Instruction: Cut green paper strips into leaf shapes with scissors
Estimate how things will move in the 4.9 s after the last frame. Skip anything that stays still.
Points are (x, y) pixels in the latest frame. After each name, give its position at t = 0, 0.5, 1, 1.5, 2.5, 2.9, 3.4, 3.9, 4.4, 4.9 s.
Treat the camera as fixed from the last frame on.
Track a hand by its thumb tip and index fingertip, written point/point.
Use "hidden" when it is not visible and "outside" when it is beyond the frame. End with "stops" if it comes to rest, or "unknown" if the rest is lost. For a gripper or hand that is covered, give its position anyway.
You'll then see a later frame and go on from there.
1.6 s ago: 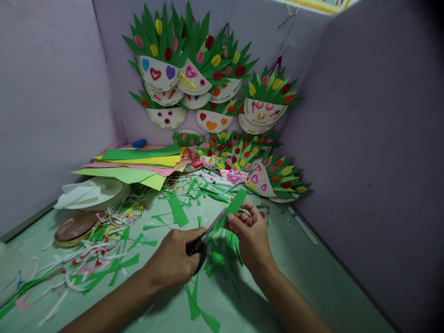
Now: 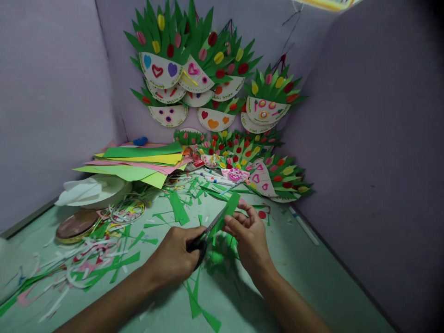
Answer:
black-handled scissors: (203, 237) (203, 237) (203, 238) (204, 239) (203, 239) (203, 240) (202, 238) (202, 239) (188, 223) (202, 234)
green paper strip: (226, 213) (224, 218) (223, 218) (222, 222) (219, 227) (219, 228) (217, 231) (217, 232) (219, 233) (218, 229)
left hand: (202, 251)/(210, 254) (200, 251)/(210, 249) (198, 254)/(210, 255) (201, 253)/(209, 258) (198, 254)/(208, 257) (203, 253)/(211, 256) (200, 252)/(211, 252) (203, 253)/(212, 256) (203, 229)/(198, 217) (204, 248)/(207, 234)

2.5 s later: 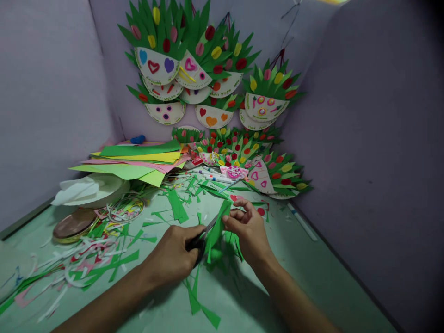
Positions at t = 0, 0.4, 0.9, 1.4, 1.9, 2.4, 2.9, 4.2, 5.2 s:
black-handled scissors: (202, 237) (202, 237) (201, 236) (201, 236) (187, 221) (201, 232) (200, 234) (196, 226) (195, 221)
green paper strip: (218, 225) (217, 225) (216, 228) (215, 229) (218, 230) (217, 227) (214, 230) (211, 240) (222, 222)
left hand: (197, 251)/(207, 254) (202, 250)/(210, 253) (199, 249)/(210, 250) (202, 251)/(211, 253) (202, 227)/(197, 215) (203, 246)/(206, 232) (197, 245)/(210, 240) (200, 238)/(209, 227) (206, 235)/(200, 215)
right hand: (222, 216)/(234, 205) (227, 211)/(239, 202) (223, 215)/(237, 205) (222, 216)/(237, 207) (227, 211)/(239, 204) (226, 213)/(238, 205) (221, 216)/(235, 209) (217, 224)/(229, 213) (205, 231)/(217, 215)

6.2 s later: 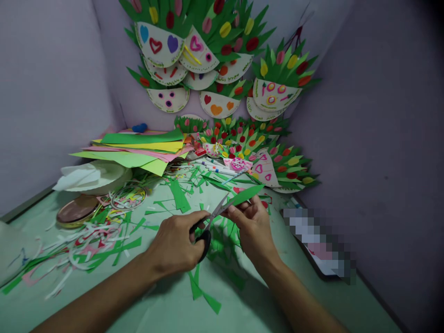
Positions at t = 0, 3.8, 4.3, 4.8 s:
black-handled scissors: (207, 225) hidden hidden (185, 201)
green paper strip: (180, 196) hidden hidden (199, 197)

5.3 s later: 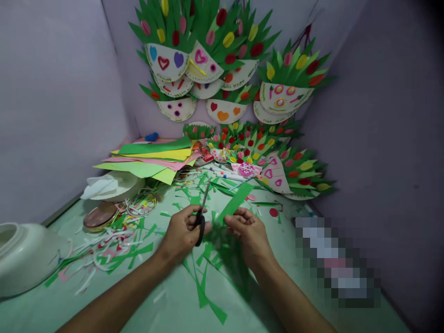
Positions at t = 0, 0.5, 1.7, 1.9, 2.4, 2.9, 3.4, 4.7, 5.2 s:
black-handled scissors: (201, 215) (212, 234) (210, 233) stops
green paper strip: (234, 203) (253, 200) (249, 202) (249, 202) (247, 200) (243, 202) (238, 205) (234, 210) (231, 212)
left hand: (213, 226)/(208, 212) (213, 245)/(219, 240) (208, 244)/(217, 241) (207, 242)/(217, 240) (208, 242)/(216, 247) (207, 242)/(215, 246) (207, 242)/(215, 245) (206, 243)/(215, 247) (208, 243)/(214, 250)
right hand: (225, 216)/(235, 213) (237, 210)/(244, 205) (233, 212)/(242, 209) (233, 213)/(240, 208) (239, 207)/(244, 207) (237, 208)/(247, 205) (233, 210)/(243, 205) (234, 211)/(247, 204) (234, 211)/(246, 203)

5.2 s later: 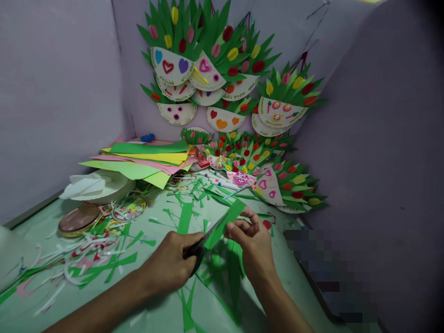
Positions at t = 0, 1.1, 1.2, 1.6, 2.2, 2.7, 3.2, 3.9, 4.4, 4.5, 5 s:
black-handled scissors: (200, 244) (201, 244) (201, 244) (202, 245) (202, 244) (203, 243) (204, 255) (194, 228) (187, 224) (188, 226) (197, 235)
green paper strip: (225, 223) (222, 229) (222, 229) (221, 232) (217, 238) (216, 241) (218, 246) (210, 273) (217, 225) (219, 223) (244, 214)
left hand: (199, 256)/(204, 264) (198, 257)/(208, 263) (200, 257)/(210, 264) (196, 259)/(210, 261) (194, 259)/(208, 263) (204, 261)/(218, 259) (215, 270)/(214, 269) (208, 243)/(200, 224) (202, 234)/(192, 217) (205, 236)/(194, 219) (207, 253)/(205, 236)
right hand: (229, 222)/(241, 214) (227, 224)/(240, 216) (229, 222)/(241, 214) (230, 221)/(244, 215) (227, 222)/(241, 216) (226, 225)/(239, 218) (227, 228)/(238, 217) (211, 256)/(212, 232) (225, 225)/(236, 213) (219, 228)/(230, 216) (230, 222)/(240, 217)

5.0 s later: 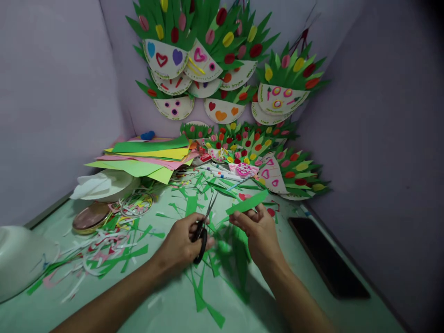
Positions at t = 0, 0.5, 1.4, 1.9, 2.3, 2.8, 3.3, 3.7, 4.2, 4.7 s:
black-handled scissors: (203, 226) (211, 236) (208, 236) stops
green paper strip: (248, 203) (246, 205) (246, 204) (243, 204) (243, 204) (240, 205) (236, 208) (234, 209) (233, 210) (229, 216)
left hand: (214, 242)/(211, 226) (206, 248)/(215, 234) (206, 245)/(214, 246) (209, 246)/(212, 251) (208, 247)/(214, 253) (209, 246)/(213, 253) (208, 248)/(214, 254) stops

